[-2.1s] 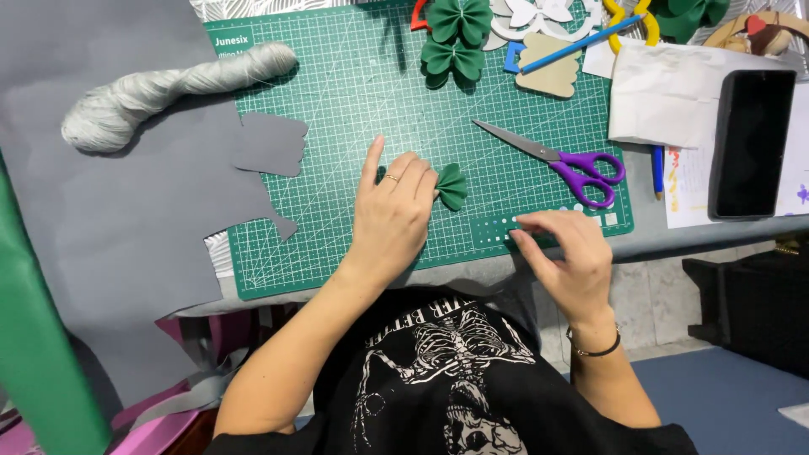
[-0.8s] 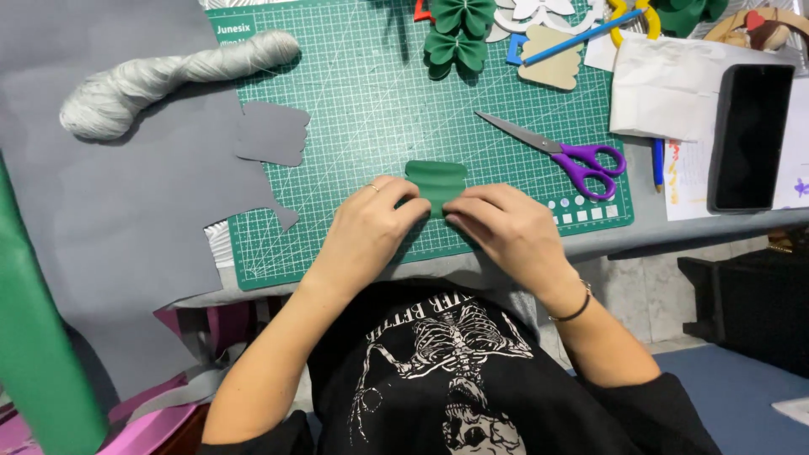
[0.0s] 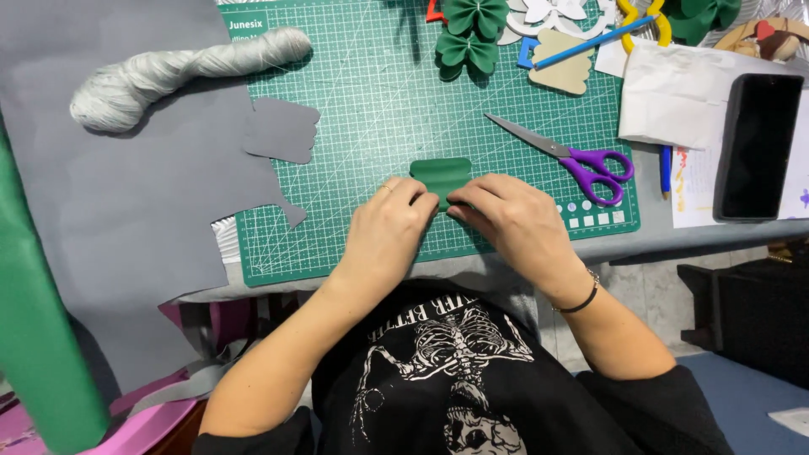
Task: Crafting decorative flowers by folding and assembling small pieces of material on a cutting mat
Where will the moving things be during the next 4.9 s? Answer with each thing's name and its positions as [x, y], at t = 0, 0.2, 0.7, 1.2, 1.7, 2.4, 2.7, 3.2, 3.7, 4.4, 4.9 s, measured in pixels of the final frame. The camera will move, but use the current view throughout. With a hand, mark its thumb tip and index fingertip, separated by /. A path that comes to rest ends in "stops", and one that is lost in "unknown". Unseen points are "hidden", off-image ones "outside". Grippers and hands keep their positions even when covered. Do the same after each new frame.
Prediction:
green scalloped leather piece with grey backing: [441, 181] [440, 180] [436, 176] [434, 175] [436, 173] [435, 171] stops
left hand: [428, 206]/[427, 209] [425, 203]/[425, 209] [414, 202]/[422, 210] [415, 198]/[423, 208] [430, 196]/[424, 199] [430, 196]/[418, 197] [411, 186]/[414, 196] [406, 180]/[415, 192] [427, 181]/[418, 184] [431, 182]/[418, 173] [431, 172]/[415, 170]
right hand: [456, 205]/[456, 199] [455, 201]/[456, 199] [454, 197]/[454, 197] [454, 195]/[454, 191] [451, 195]/[449, 186] [454, 193]/[450, 182] [453, 189]/[453, 181] [451, 187]/[454, 178] [452, 185]/[449, 175] [451, 182]/[447, 167] [451, 175]/[449, 163]

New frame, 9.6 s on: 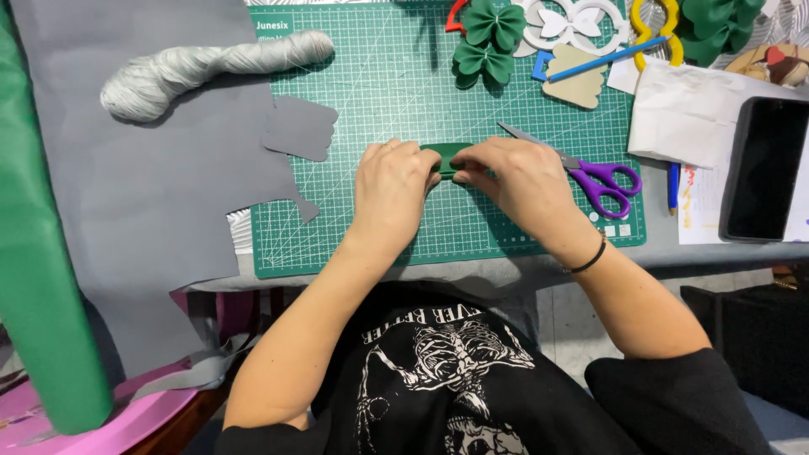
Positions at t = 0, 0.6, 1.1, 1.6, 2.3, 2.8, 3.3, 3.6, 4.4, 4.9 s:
green scalloped leather piece with grey backing: [446, 161] [447, 161] [448, 167] [446, 165] [446, 167] [448, 170] [453, 167] [448, 173] [417, 109] [499, 119]
left hand: [445, 173]/[433, 170] [445, 174]/[431, 165] [437, 158]/[430, 170] [443, 172]/[430, 169] [435, 170]/[430, 163] [443, 181]/[440, 164] [439, 164]/[439, 167] [445, 167]/[442, 161] [408, 121]/[409, 117] [491, 129]/[500, 125]
right hand: [461, 175]/[458, 164] [463, 177]/[459, 162] [464, 176]/[464, 167] [460, 175]/[460, 164] [462, 174]/[459, 158] [453, 175]/[463, 163] [455, 177]/[457, 154] [526, 175]/[541, 149] [504, 115]/[518, 117] [551, 111]/[540, 119]

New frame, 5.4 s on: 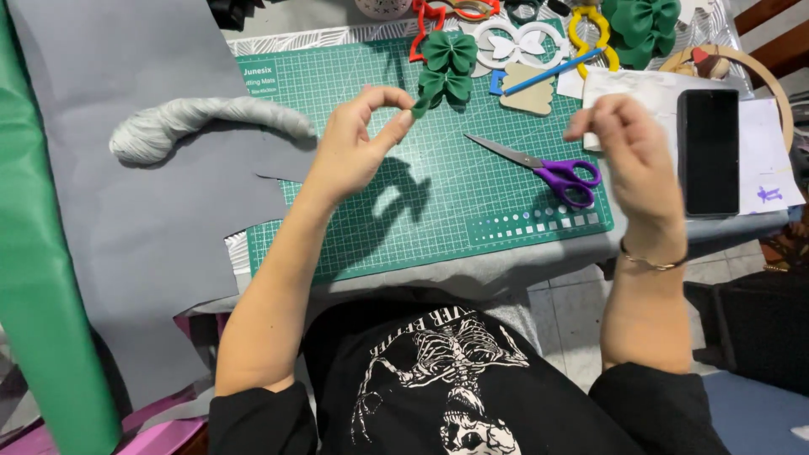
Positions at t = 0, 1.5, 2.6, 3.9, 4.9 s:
green scalloped leather piece with grey backing: [420, 107] [429, 145] [439, 167] [411, 158] [395, 154]
left hand: [411, 114]/[413, 111] [427, 147]/[423, 136] [435, 169]/[435, 160] [409, 157]/[405, 150] [391, 157]/[390, 148]
right hand: [598, 121]/[585, 129] [439, 160]/[443, 147] [434, 96]/[421, 98] [429, 183]/[427, 164] [418, 166]/[420, 159]

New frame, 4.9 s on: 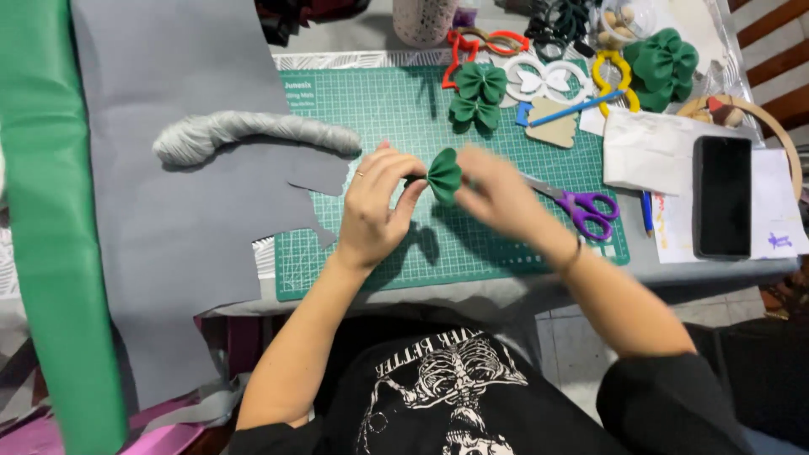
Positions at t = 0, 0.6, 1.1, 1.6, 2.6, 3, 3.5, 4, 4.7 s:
green scalloped leather piece with grey backing: [431, 177] [439, 180] [422, 167] [433, 170] [442, 181] [454, 199] [433, 191] [457, 208] [457, 227]
left hand: [427, 179]/[427, 171] [435, 182]/[437, 176] [419, 172]/[420, 167] [426, 175]/[424, 171] [439, 184]/[436, 175] [450, 200]/[450, 191] [444, 192]/[443, 183] [458, 207]/[455, 200] [455, 224]/[453, 227]
right hand: [446, 190]/[449, 183] [448, 162]/[440, 165] [450, 186]/[444, 195] [428, 228]/[415, 228] [457, 168]/[455, 158] [448, 146]/[448, 141] [444, 196]/[432, 194] [462, 198]/[456, 204] [466, 215]/[462, 211]

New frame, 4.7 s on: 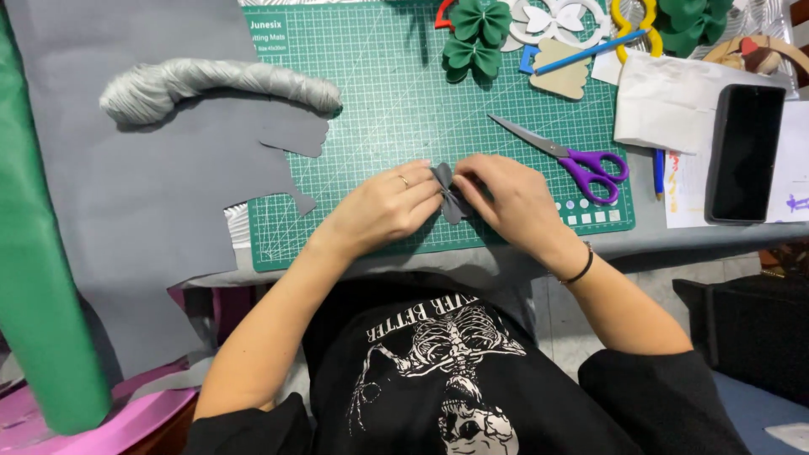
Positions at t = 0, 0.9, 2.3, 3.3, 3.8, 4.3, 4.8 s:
right hand: [458, 179]/[454, 173] [463, 205]/[457, 200] [458, 189]/[467, 182] [457, 181]/[459, 179] [458, 183]/[459, 181] [460, 187]/[465, 181] [470, 185]/[473, 189]

